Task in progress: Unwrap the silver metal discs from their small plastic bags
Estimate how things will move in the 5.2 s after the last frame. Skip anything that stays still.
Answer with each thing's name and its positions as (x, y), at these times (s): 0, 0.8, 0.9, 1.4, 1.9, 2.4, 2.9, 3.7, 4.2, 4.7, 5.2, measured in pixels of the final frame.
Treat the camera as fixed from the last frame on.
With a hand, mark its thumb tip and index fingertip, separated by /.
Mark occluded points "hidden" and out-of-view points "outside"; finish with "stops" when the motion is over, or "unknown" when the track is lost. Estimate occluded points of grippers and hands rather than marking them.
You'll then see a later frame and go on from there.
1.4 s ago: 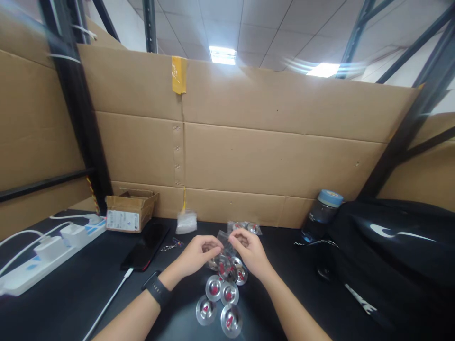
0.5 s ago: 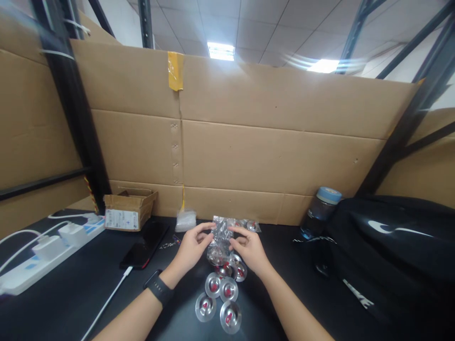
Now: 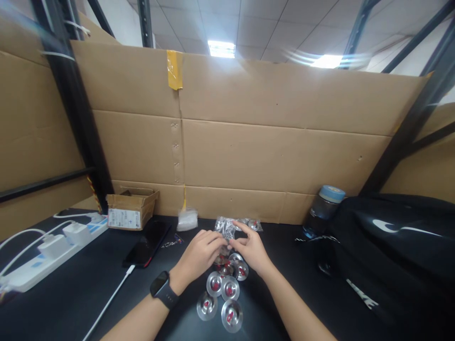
small clear plastic bag: (225, 230) (188, 219) (189, 219) hidden hidden hidden hidden hidden hidden hidden hidden
small clear plastic bag: (237, 225) (237, 225) (237, 225) (232, 227) (221, 238) (229, 242) (230, 243) (223, 242) (225, 241) (226, 239) (226, 235)
left hand: (220, 247)/(227, 245) (185, 235)/(194, 227) (185, 235)/(194, 226) (203, 235)/(210, 229) (222, 242)/(221, 227) (226, 263)/(229, 242) (226, 254)/(229, 239) (222, 236)/(227, 234) (220, 236)/(226, 234) (219, 235)/(222, 234) (218, 235)/(218, 234)
right hand: (231, 239)/(232, 222) (241, 237)/(239, 227) (242, 236)/(238, 227) (236, 232)/(232, 228) (229, 237)/(228, 236) (236, 235)/(236, 236) (237, 236)/(235, 237) (233, 244)/(234, 229) (235, 241)/(238, 230) (234, 240)/(237, 229) (235, 239)/(232, 238)

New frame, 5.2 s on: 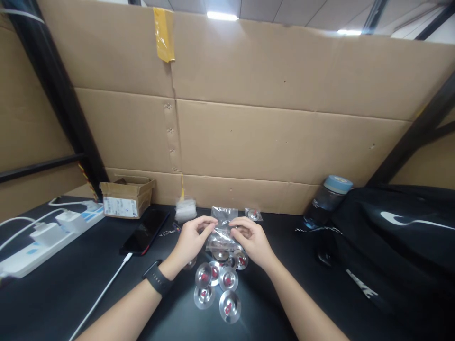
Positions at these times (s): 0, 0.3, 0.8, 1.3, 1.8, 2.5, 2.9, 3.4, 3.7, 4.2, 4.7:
small clear plastic bag: (224, 225) (226, 223) (212, 218) (189, 210) (191, 210) hidden hidden hidden hidden hidden hidden
small clear plastic bag: (253, 215) (253, 215) (253, 215) (250, 214) (253, 220) (225, 237) (223, 240) (224, 234) (224, 227) (223, 223) (209, 218)
left hand: (216, 225)/(217, 224) (217, 228)/(220, 218) (209, 229)/(219, 226) (190, 222)/(192, 216) (194, 223)/(198, 216) (221, 238)/(225, 224) (224, 253)/(230, 234) (221, 231)/(225, 232) (217, 225)/(213, 217) (226, 250)/(230, 236) (209, 229)/(217, 229)
right hand: (233, 230)/(231, 228) (234, 231)/(232, 218) (232, 231)/(230, 214) (252, 228)/(249, 214) (258, 228)/(251, 217) (232, 232)/(232, 230) (233, 229)/(227, 231) (232, 232)/(233, 217) (234, 229)/(238, 218) (233, 230)/(232, 220) (234, 228)/(234, 217)

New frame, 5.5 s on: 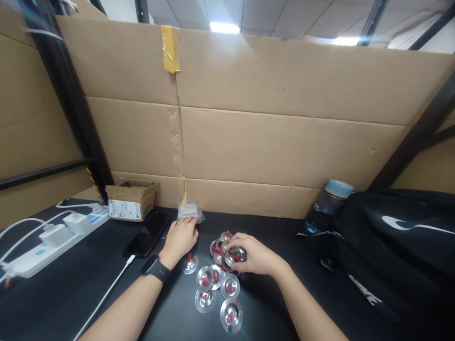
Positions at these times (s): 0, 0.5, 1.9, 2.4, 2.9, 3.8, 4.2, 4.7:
silver metal disc: (235, 255) (229, 246) (253, 242) hidden hidden hidden hidden hidden
silver metal disc: hidden hidden (242, 263) (240, 260) (230, 241) (251, 238) (252, 243) hidden
left hand: (194, 228)/(199, 221) (217, 240)/(222, 242) (202, 238)/(202, 241) (208, 233)/(214, 233) (230, 244)/(231, 241) (206, 233)/(207, 233) (205, 237)/(208, 237) (210, 231)/(212, 231)
right hand: (235, 271)/(226, 253) (234, 245)/(233, 246) (255, 254)/(252, 243) (244, 262)/(240, 263) (232, 237)/(232, 238) (248, 248)/(247, 236) (252, 252)/(249, 242) (232, 271)/(228, 267)

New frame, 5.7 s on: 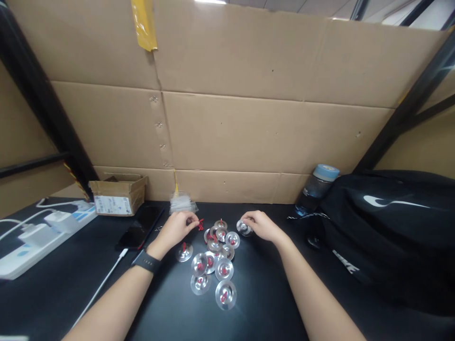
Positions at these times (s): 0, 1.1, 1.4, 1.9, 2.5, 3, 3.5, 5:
silver metal disc: hidden (221, 237) (217, 225) (234, 217) (242, 230) hidden hidden hidden
small red plastic pin: hidden hidden (219, 221) (207, 219) (202, 225) hidden hidden hidden
left hand: (201, 222)/(200, 224) (215, 229)/(212, 226) (214, 223)/(211, 221) (206, 223)/(206, 222) (209, 224)/(211, 227) (222, 234)/(224, 234) (216, 235)/(217, 237) (215, 230)/(216, 228)
right hand: (243, 221)/(240, 225) (212, 249)/(216, 233) (218, 235)/(223, 221) (235, 227)/(238, 210) (235, 239)/(237, 236) (221, 230)/(226, 235) (217, 236)/(223, 224) (217, 235)/(218, 225)

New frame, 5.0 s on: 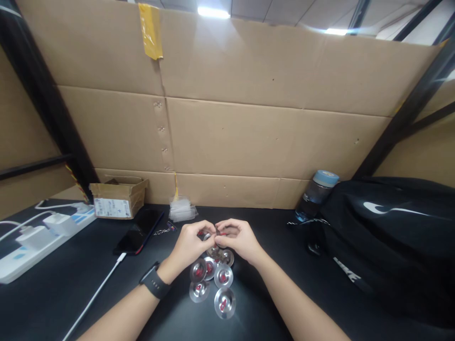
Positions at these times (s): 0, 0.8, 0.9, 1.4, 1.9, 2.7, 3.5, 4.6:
silver metal disc: hidden (218, 231) (221, 229) (216, 231) (245, 234) hidden hidden hidden
silver metal disc: hidden (222, 241) (222, 241) (222, 241) (222, 241) (221, 234) (244, 230) hidden
left hand: (214, 235)/(215, 233) (200, 226)/(202, 230) (201, 226)/(204, 229) (215, 231)/(216, 229) (198, 226)/(200, 225) (211, 227)/(216, 228) (196, 224)/(197, 227) (215, 237)/(218, 235)
right hand: (216, 240)/(218, 230) (227, 232)/(217, 229) (229, 229)/(217, 226) (215, 241)/(214, 225) (245, 238)/(243, 230) (227, 228)/(222, 231) (245, 222)/(241, 226) (214, 246)/(215, 228)

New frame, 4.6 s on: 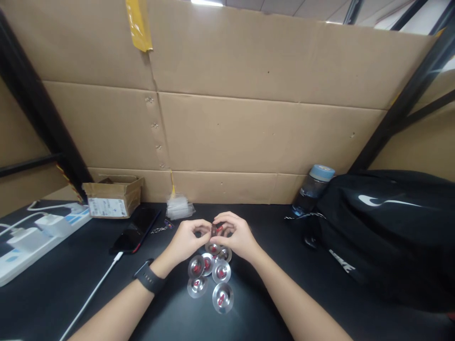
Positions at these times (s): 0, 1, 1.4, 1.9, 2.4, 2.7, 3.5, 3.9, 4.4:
silver metal disc: (216, 230) (243, 230) (241, 228) (235, 229) (232, 230) (230, 231) hidden hidden hidden
silver metal disc: hidden (209, 239) (202, 227) (201, 224) (204, 224) (212, 225) (233, 229) (234, 229) (246, 236)
left hand: (212, 234)/(215, 231) (209, 237)/(211, 241) (203, 223)/(207, 221) (204, 219)/(204, 217) (206, 221)/(206, 218) (210, 226)/(209, 220) (196, 223)/(198, 218) (195, 230)/(199, 219) (192, 243)/(191, 241)
right hand: (211, 242)/(212, 224) (242, 240)/(238, 230) (243, 236)/(235, 228) (237, 236)/(230, 225) (234, 237)/(228, 227) (217, 243)/(215, 217) (229, 238)/(228, 226) (232, 237)/(230, 227) (248, 244)/(242, 232)

